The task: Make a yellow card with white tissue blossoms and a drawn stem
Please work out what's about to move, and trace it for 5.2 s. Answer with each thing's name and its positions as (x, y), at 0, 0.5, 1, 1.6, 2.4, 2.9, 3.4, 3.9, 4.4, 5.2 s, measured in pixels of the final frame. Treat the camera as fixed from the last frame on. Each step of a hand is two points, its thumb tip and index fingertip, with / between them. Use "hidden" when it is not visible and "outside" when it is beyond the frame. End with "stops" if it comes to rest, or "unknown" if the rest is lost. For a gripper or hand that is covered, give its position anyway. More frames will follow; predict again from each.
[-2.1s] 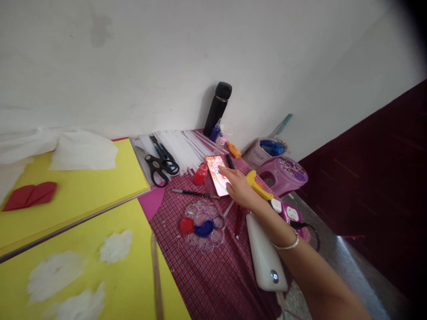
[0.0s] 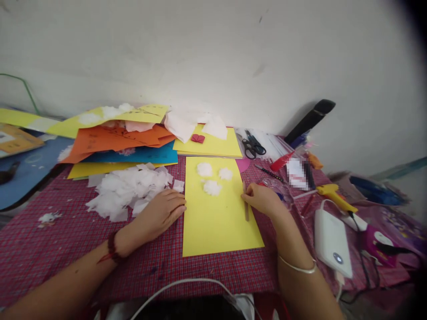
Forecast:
flat wooden stick: (246, 203) (251, 199) (266, 182) (245, 190) (255, 183) (246, 195) stops
black pen: (269, 173) (269, 173) (269, 173) (269, 173) (269, 173) (269, 173) (268, 172) (267, 171) (274, 150) (229, 196)
small white tissue piece: hidden (153, 186) (180, 187) (190, 190) (179, 187) hidden hidden hidden hidden hidden
left hand: (186, 208)/(188, 207) (162, 185)/(164, 185) (177, 189)/(180, 189) (195, 192)/(192, 190) (179, 181)/(181, 183) (183, 181)/(185, 172) (214, 227)/(218, 224) (210, 218)/(210, 216) (204, 209)/(212, 192) (207, 214)/(196, 212)
right hand: (243, 195)/(247, 196) (248, 194)/(249, 195) (258, 180)/(257, 174) (231, 186)/(230, 185) (247, 183)/(244, 183) (249, 186)/(240, 181) (263, 175)/(257, 173) (282, 177)/(278, 176) (267, 167)/(267, 166) (221, 194)/(217, 200)

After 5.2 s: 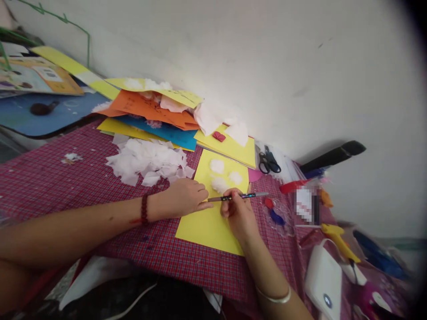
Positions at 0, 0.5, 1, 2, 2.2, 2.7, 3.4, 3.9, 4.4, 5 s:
black pen: (237, 196) (237, 198) (242, 211) (271, 191) (263, 184) (239, 169) (237, 170) (247, 169) (251, 195) (247, 191)
left hand: (211, 205)/(199, 200) (213, 208)/(204, 205) (214, 214)/(203, 209) (215, 225)/(206, 222) stops
right hand: (232, 190)/(225, 195) (221, 196)/(215, 200) (226, 199)/(218, 211) (263, 187)/(258, 184) (256, 180)/(255, 182) (238, 166)/(237, 172) (236, 167)/(236, 172) (248, 167)/(248, 172) (251, 192)/(250, 195) (245, 188)/(243, 192)

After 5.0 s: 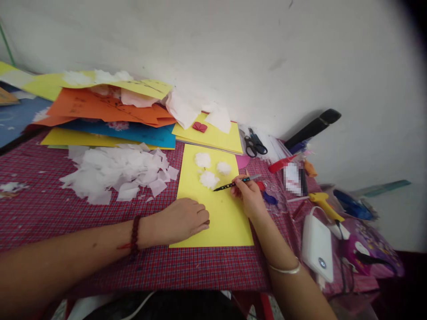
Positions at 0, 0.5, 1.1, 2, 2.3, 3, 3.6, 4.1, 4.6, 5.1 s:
black pen: (237, 182) (237, 182) (238, 186) (253, 208) (267, 206) (267, 218) (269, 223) (273, 223) (255, 187) (250, 179)
left hand: (208, 225)/(201, 223) (210, 223)/(202, 224) (210, 225)/(199, 223) (209, 224)/(198, 222) (209, 224)/(198, 222) (208, 216)/(196, 216) (208, 216)/(197, 217) (203, 208)/(208, 200) (194, 195)/(196, 193) (200, 201)/(200, 203)
right hand: (234, 178)/(234, 182) (233, 178)/(233, 182) (234, 183)/(235, 186) (246, 208)/(250, 210) (267, 200)/(265, 204) (264, 212)/(265, 215) (264, 212)/(265, 218) (263, 214)/(265, 220) (254, 182)/(253, 186) (249, 174)/(244, 177)

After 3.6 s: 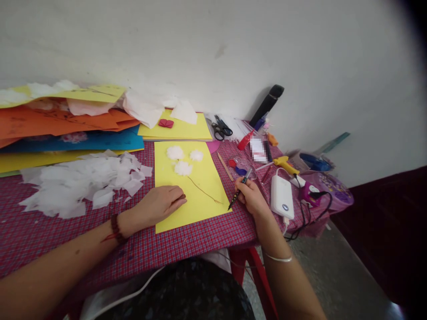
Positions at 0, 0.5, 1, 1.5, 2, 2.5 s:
black pen: (240, 189) (242, 188) (220, 163) (218, 159) stops
left hand: (186, 198)/(179, 203) (181, 193)/(186, 186) (170, 184)/(172, 183) (176, 188)/(177, 190) stops
right hand: (233, 182)/(237, 187) (233, 183)/(237, 188) (217, 159)/(219, 163) (215, 155)/(214, 159) (217, 154)/(219, 159) (215, 154)/(217, 159)

